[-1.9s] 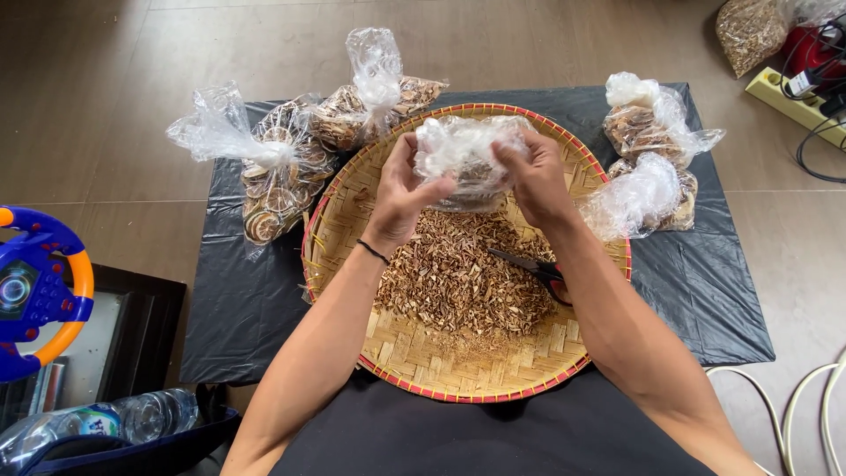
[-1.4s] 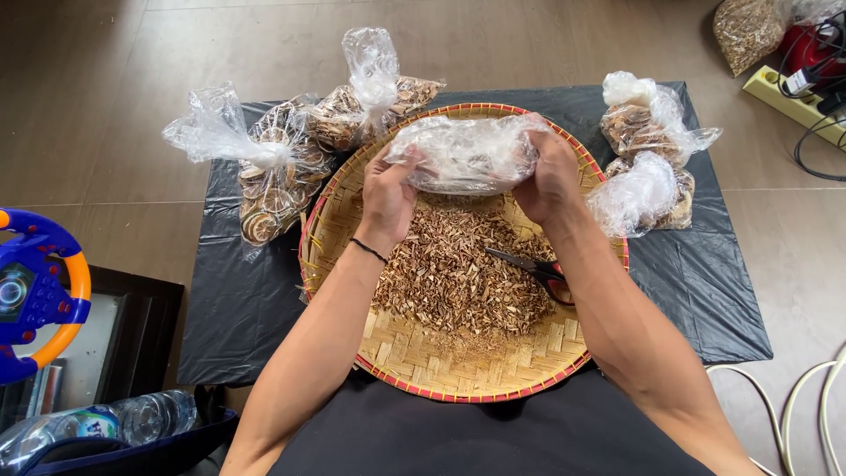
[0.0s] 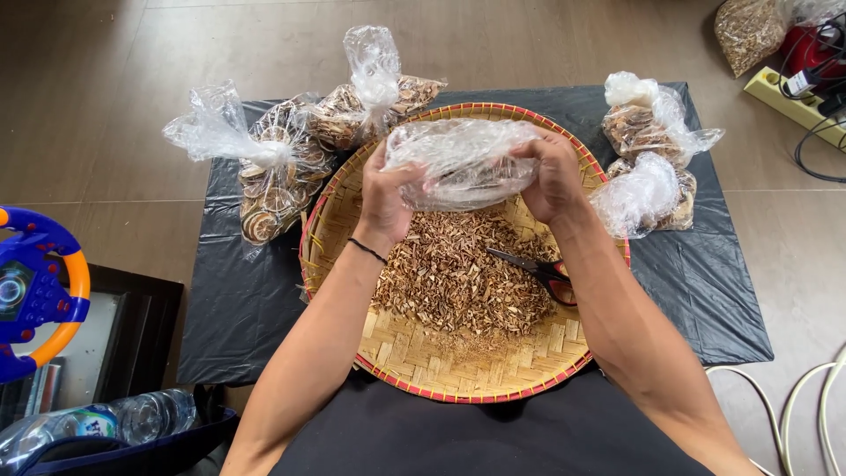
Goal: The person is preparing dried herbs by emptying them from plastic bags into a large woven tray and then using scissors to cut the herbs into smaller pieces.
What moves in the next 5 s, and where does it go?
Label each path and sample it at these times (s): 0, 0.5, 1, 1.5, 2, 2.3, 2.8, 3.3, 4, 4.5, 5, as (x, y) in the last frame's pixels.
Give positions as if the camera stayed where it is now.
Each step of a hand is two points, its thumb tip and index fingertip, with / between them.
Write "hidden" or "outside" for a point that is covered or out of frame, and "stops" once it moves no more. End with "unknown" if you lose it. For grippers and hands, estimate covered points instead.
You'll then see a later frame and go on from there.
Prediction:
open clear plastic bag of dark herb chips: (465, 163) (468, 164) (467, 160) (459, 150) (459, 151) (459, 147) (461, 141) (454, 156) (470, 144) (474, 136) (468, 143)
left hand: (420, 169)/(412, 138) (427, 169)/(415, 140) (451, 173)/(424, 146) (456, 187)/(449, 193) (429, 164)/(425, 175) (413, 176)/(410, 168) (438, 167)/(432, 176) (411, 182)/(416, 150) (422, 187)/(430, 144) (430, 176)/(440, 159) (417, 182)/(428, 161)
right hand: (512, 153)/(504, 130) (522, 145)/(522, 121) (510, 145)/(539, 100) (469, 180)/(457, 179) (478, 179)/(487, 146) (488, 180)/(500, 143) (463, 184)/(452, 166) (475, 202)/(473, 151) (499, 178)/(491, 141) (456, 173)/(451, 165) (473, 161)/(470, 164)

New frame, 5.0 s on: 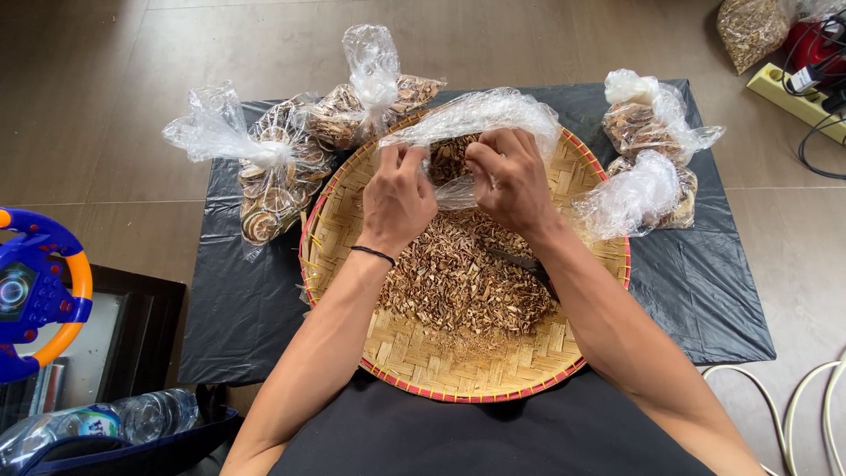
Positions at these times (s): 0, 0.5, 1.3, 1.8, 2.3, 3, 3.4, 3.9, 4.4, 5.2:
open clear plastic bag of dark herb chips: (467, 141) (470, 142) (470, 140) (471, 142) (478, 140) (477, 127) (474, 122) (464, 129) stops
small handful of dried herb pieces: hidden hidden hidden hidden hidden hidden hidden hidden (456, 206) (427, 216)
left hand: (415, 181)/(427, 160) (431, 181)/(445, 175) (421, 179)/(427, 132) (455, 188)/(424, 133) (441, 185)/(426, 142) (439, 182)/(422, 144) (432, 178)/(411, 143) (455, 179)/(459, 181) (454, 211)/(452, 214) (439, 224)/(447, 231)
right hand: (471, 159)/(469, 162) (479, 151)/(481, 160) (491, 145)/(491, 146) (490, 154)/(492, 155) (487, 190)/(487, 190) (491, 170)/(493, 167) (485, 175)/(488, 172) (480, 175)/(480, 174) (467, 219)/(445, 205) (563, 291)/(556, 271)

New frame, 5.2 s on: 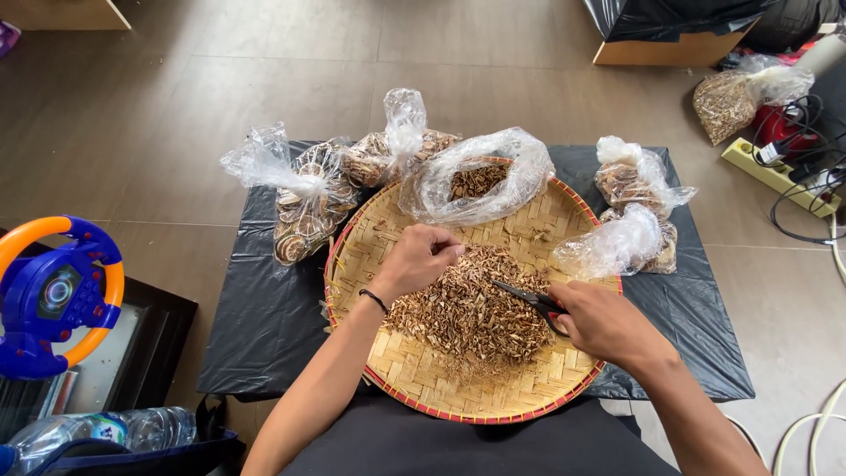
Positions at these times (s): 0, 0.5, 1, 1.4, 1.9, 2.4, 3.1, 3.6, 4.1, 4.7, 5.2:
scissors with black and red handles: (537, 301) (523, 271) (486, 264) (488, 274) (487, 276) (486, 279) (486, 280) stops
left hand: (454, 255)/(461, 262) (449, 255)/(447, 268) (436, 250)/(432, 268) (443, 247)/(439, 271) (441, 239)/(435, 262) (446, 241)/(441, 264) (446, 242)/(444, 267) (443, 251)/(447, 272) (446, 255)/(447, 272) stops
right hand: (562, 322)/(555, 305) (550, 290)/(534, 266) (495, 288)/(482, 281) (504, 293)/(486, 279) (489, 294)/(480, 285) (485, 294)/(477, 289) (486, 296)/(479, 290) stops

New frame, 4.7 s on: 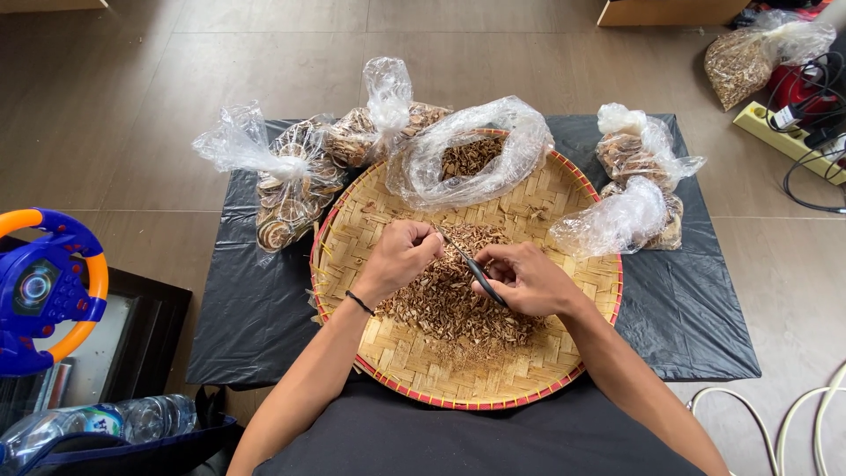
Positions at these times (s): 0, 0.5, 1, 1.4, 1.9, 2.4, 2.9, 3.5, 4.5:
left hand: (435, 243)/(438, 259) (434, 244)/(435, 260) (435, 244)/(434, 262) (434, 233)/(435, 250) (431, 234)/(430, 245) (434, 234)/(437, 226) (436, 231)/(437, 220) (435, 231)/(436, 218) (433, 226)/(427, 217)

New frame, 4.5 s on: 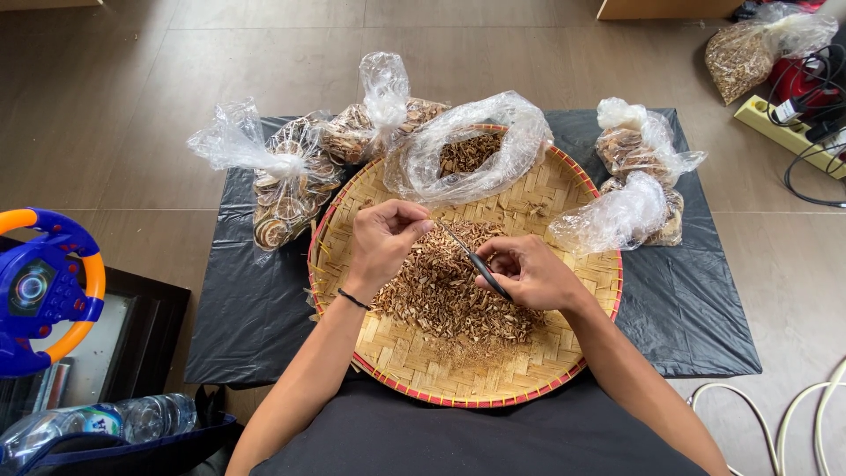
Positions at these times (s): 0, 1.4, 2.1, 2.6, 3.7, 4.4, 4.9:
small handful of dried herb pieces: (432, 222) (444, 235) (447, 236) stops
left hand: (432, 224)/(426, 214) (439, 239)/(441, 232) (440, 242)/(444, 234) (443, 247)/(445, 245) stops

